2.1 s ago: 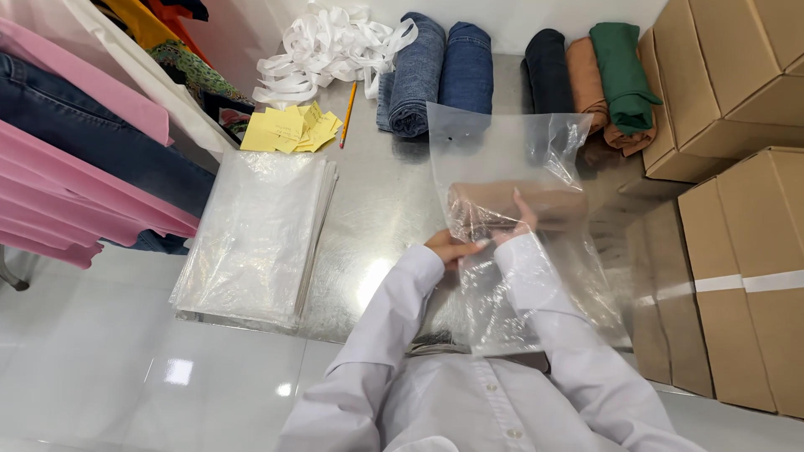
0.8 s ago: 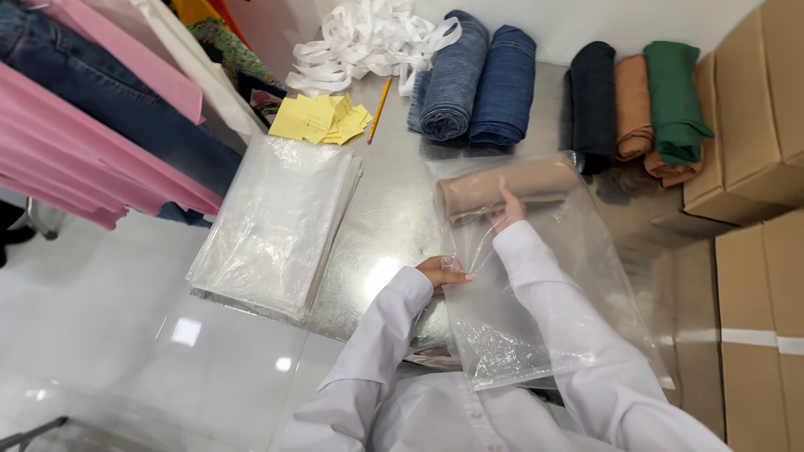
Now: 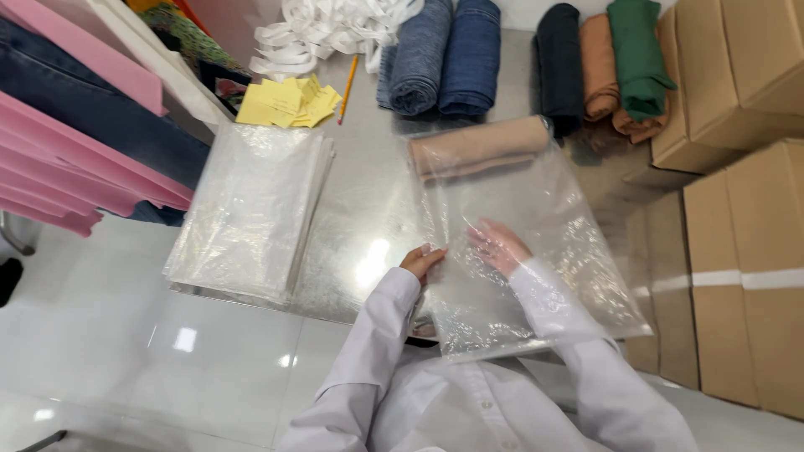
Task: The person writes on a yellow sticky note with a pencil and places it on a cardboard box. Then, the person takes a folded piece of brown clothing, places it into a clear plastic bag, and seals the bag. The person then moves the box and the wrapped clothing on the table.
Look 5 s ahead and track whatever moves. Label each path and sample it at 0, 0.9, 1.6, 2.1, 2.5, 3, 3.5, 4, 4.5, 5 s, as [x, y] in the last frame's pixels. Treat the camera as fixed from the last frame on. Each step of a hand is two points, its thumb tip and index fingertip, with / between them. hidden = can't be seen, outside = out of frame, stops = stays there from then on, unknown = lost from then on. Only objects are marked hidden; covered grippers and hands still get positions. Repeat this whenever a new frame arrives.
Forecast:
rolled light brown garment: [480, 148] [480, 148] [480, 148] [480, 148] [480, 148] [473, 182] [473, 120] [457, 177] stops
clear plastic bag: [515, 241] [487, 251] [492, 251] [490, 256] [489, 245] [492, 224] [489, 117] [460, 207] [460, 214] [457, 216]
left hand: [449, 249]/[435, 247] [378, 307]/[387, 311] [398, 336]/[398, 340] [402, 267]/[385, 268] [415, 233]/[404, 236] [399, 166]/[396, 164] [392, 99]/[389, 101] [376, 245]/[374, 244] [383, 214]/[378, 223] [379, 218]/[372, 223]
right hand: [483, 223]/[484, 218] [588, 334]/[593, 339] [607, 330]/[605, 338] [583, 270]/[581, 271] [561, 216]/[558, 221] [608, 162]/[607, 165] [615, 94]/[613, 101] [553, 250]/[547, 253] [533, 226]/[539, 227] [529, 229]/[538, 233]

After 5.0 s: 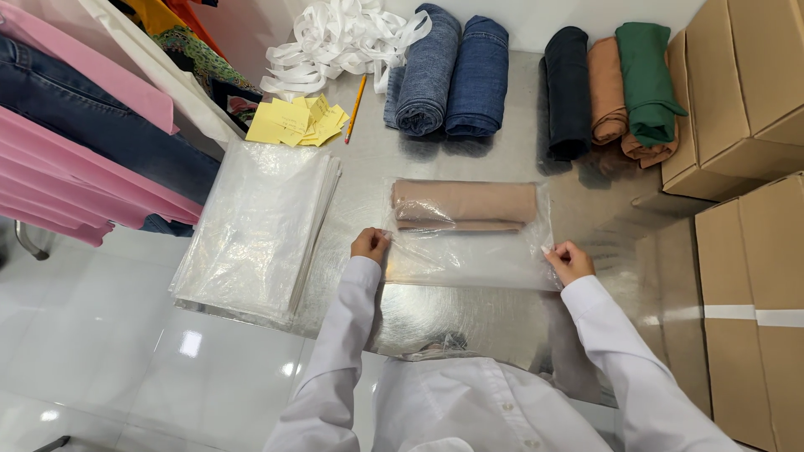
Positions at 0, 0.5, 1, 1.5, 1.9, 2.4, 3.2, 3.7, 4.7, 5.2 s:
left hand: [391, 235]/[384, 240] [399, 224]/[367, 209] [467, 218]/[410, 197] [465, 220]/[412, 198] [466, 222]/[412, 199] [466, 223]/[413, 200] [467, 226]/[414, 204] [450, 204]/[463, 216] [426, 190]/[456, 215] [469, 249]/[475, 222]
right hand: [543, 250]/[552, 254] [546, 238]/[578, 215] [472, 227]/[519, 191] [469, 229]/[516, 194] [467, 230]/[515, 196] [468, 231]/[516, 198] [469, 234]/[516, 200] [504, 200]/[478, 217] [523, 192]/[483, 213] [467, 245]/[459, 214]

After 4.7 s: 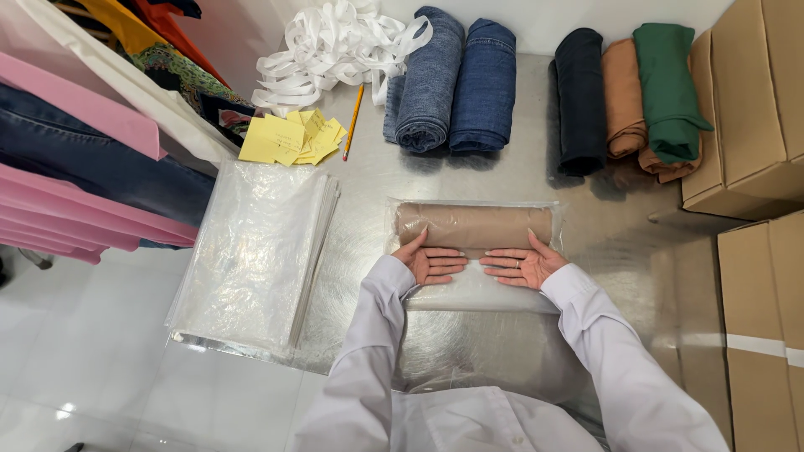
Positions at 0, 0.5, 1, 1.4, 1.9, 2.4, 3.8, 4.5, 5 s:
rolled light brown garment: [474, 227] [474, 227] [474, 227] [474, 227] [470, 243] [410, 232] hidden hidden hidden
clear plastic bag: [475, 256] [475, 256] [475, 256] [475, 256] [474, 266] [417, 259] hidden hidden hidden
left hand: [427, 228]/[461, 253] [475, 285]/[481, 256] [448, 294]/[440, 262] [399, 291]/[387, 267] [401, 254]/[391, 245] [330, 267]/[318, 259] outside outside outside
right hand: [532, 231]/[489, 253] [473, 284]/[464, 254] [489, 296]/[496, 260] [539, 297]/[551, 266] [540, 258]/[553, 246] [493, 226]/[498, 218] unknown

